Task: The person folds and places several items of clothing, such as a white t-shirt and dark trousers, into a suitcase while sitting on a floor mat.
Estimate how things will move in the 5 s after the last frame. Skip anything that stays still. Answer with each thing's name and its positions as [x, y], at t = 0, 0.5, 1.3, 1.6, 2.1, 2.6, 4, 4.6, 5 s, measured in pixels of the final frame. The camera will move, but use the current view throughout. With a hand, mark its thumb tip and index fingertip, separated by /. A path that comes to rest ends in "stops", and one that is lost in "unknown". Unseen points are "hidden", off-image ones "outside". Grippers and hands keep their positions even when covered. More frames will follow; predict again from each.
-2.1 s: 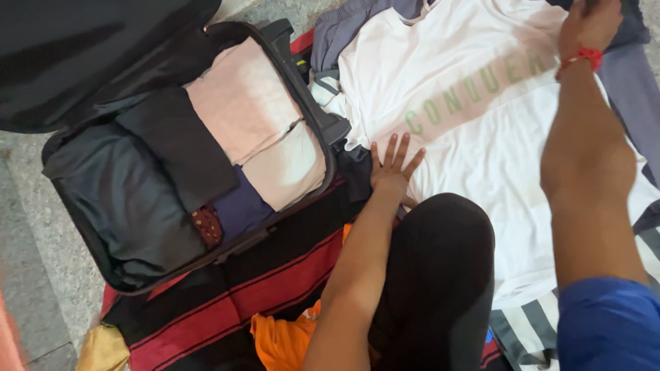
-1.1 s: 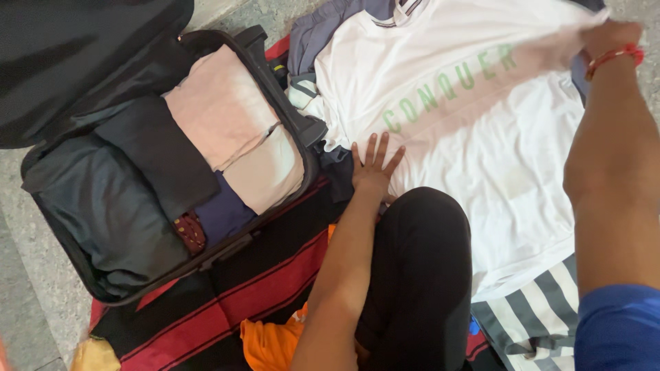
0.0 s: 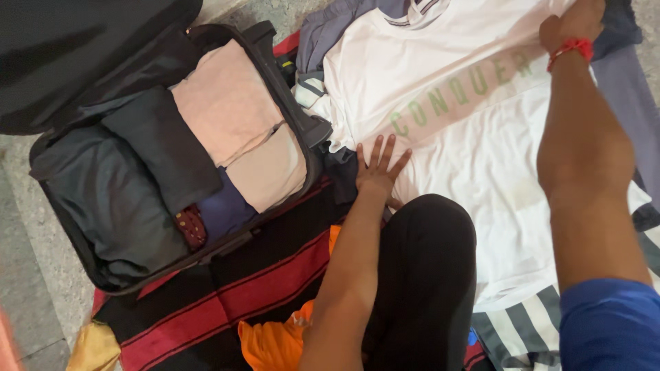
white CONQUER t-shirt: [483, 129] [482, 130] [480, 129] [485, 130] [482, 132] [487, 131] [468, 132] [478, 134] [472, 132]
left hand: [402, 214]/[409, 150] [400, 217]/[407, 151] [402, 214]/[409, 150] [402, 215]/[409, 150] [400, 215]/[409, 151] [404, 195]/[409, 149] [348, 129]/[331, 116] [340, 138]/[329, 122] [364, 162]/[358, 148]
right hand: [556, 15]/outside [584, 39]/[601, 34] [561, 19]/[571, 5] outside [602, 4]/outside [458, 16]/outside [401, 46]/[423, 3] [342, 49]/[346, 4] [493, 92]/[510, 62]

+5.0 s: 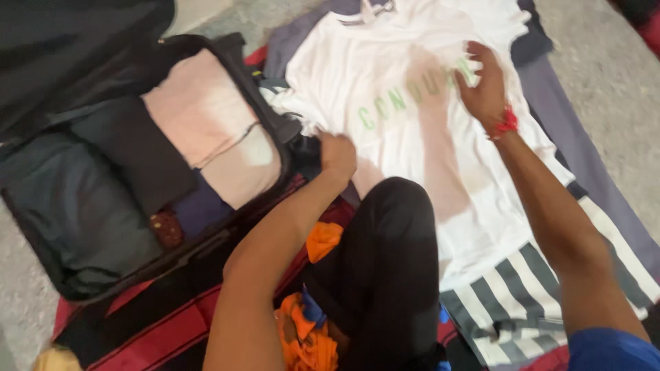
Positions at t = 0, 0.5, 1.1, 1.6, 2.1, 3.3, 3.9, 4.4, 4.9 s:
white CONQUER t-shirt: [438, 124] [435, 130] [453, 136] [452, 134] [452, 134] [452, 134] [447, 133] [449, 136] [447, 130]
left hand: [344, 149]/[338, 137] [449, 176]/[448, 170] [477, 289]/[481, 282] [494, 310]/[494, 296] [430, 155]/[430, 143] [421, 159]/[413, 139] [453, 173]/[435, 145] [458, 174]/[432, 143] [454, 174]/[435, 140]
right hand: [454, 78]/[467, 50] [568, 161]/[572, 161] [622, 186]/[628, 186] [618, 186]/[638, 176] [522, 174]/[535, 158] [505, 163]/[528, 150] [521, 27]/[513, 15] [525, 26]/[522, 18] [516, 16]/[520, 2]

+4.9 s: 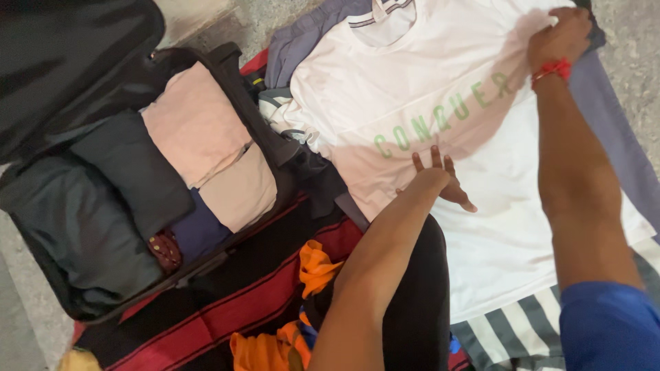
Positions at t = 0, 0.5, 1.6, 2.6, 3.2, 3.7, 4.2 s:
white CONQUER t-shirt: [468, 150] [467, 152] [477, 178] [479, 168] [475, 151] stops
left hand: [471, 215]/[452, 170] [474, 212]/[453, 166] [370, 148]/[329, 121] [377, 174]/[358, 142] [363, 129]/[324, 116] [316, 248]/[289, 215] [202, 259]/[160, 238]
right hand: [555, 26]/[560, 10] [431, 8]/outside [414, 146]/[428, 118] [432, 317]/[430, 295] [453, 320]/[459, 290] [494, 222]/[487, 224] [218, 241]/[210, 221]

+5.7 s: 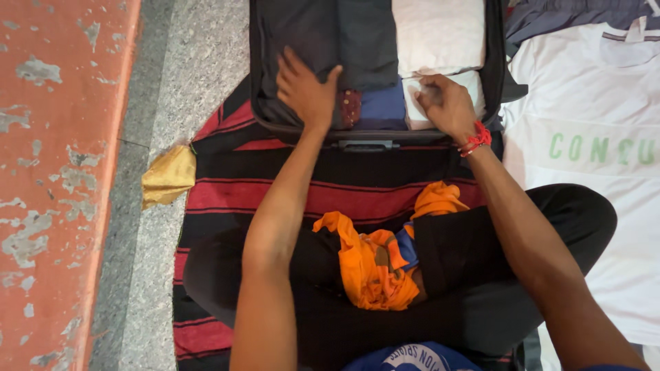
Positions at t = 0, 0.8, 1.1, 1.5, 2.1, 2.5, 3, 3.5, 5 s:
dark grey trousers: [299, 49] [430, 65] [442, 59] [441, 52] [422, 49] [499, 40] [454, 52] [449, 44] [390, 61]
left hand: [337, 67]/[294, 45] [442, 100]/[434, 75] [437, 82]/[421, 39] [384, 37]/[416, 46] [413, 65]/[415, 55] [467, 30]/[473, 22] [457, 79]/[433, 47] [484, 66]/[477, 54] [297, 68]/[288, 59]
right hand: [415, 93]/[424, 82] [446, 71]/[436, 70] [457, 67]/[464, 51] [434, 36]/outside [478, 67]/[487, 62] [565, 41]/[542, 28] [506, 81]/[518, 66] [510, 91]/[522, 69] [480, 93]/[489, 76]

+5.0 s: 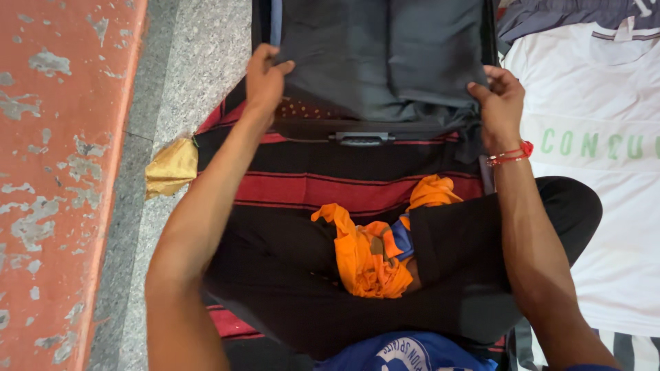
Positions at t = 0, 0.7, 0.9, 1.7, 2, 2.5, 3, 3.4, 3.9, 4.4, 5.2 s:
dark grey trousers: [382, 57] [365, 57] [366, 59] [358, 56] [334, 63] [332, 71] [329, 77] [360, 76] [375, 76] [356, 92] [350, 90]
left hand: [290, 65]/[281, 57] [272, 39]/[304, 60] [295, 67]/[284, 41] [283, 63]/[283, 37] [256, 83]/[255, 60] [258, 99]/[257, 80] [258, 101]/[257, 80] [258, 104]/[258, 83] [257, 100]/[257, 78] [233, 111]/[230, 84] [227, 111]/[218, 81]
right hand: [471, 87]/[479, 70] [445, 109]/[457, 81] [443, 110]/[455, 83] [435, 105]/[435, 83] [423, 105]/[428, 86] [342, 96]/[366, 58] [384, 61]/[391, 41] [485, 35]/[493, 30] [494, 89]/[525, 43] [484, 97]/[507, 73] [418, 101]/[426, 74]

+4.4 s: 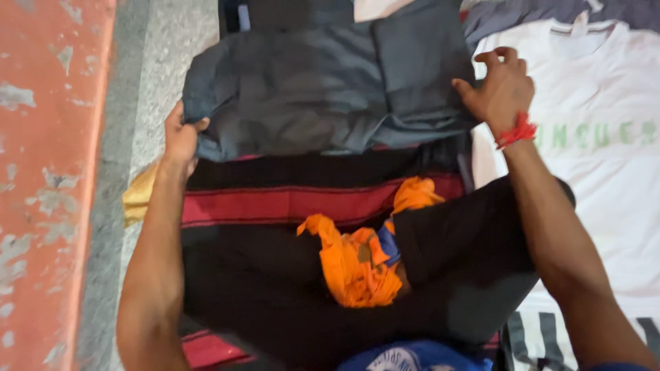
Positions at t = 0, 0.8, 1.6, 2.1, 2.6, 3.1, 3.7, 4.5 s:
dark grey trousers: [330, 88] [325, 86] [350, 80] [347, 77] [344, 76] [366, 75] [381, 77] [379, 78]
left hand: [208, 118]/[201, 91] [201, 118]/[188, 89] [206, 119]/[197, 90] [206, 117]/[201, 93] [225, 119]/[216, 105] [224, 120]/[217, 108] [224, 121]/[215, 105] [219, 120]/[195, 94]
right hand: [457, 82]/[477, 55] [394, 91]/[400, 64] [535, 35]/[544, 12] [510, 56]/[521, 42] [470, 59]/[479, 34] [585, 27]/[586, 35] [556, 75]/[609, 63] [583, 87]/[597, 82]

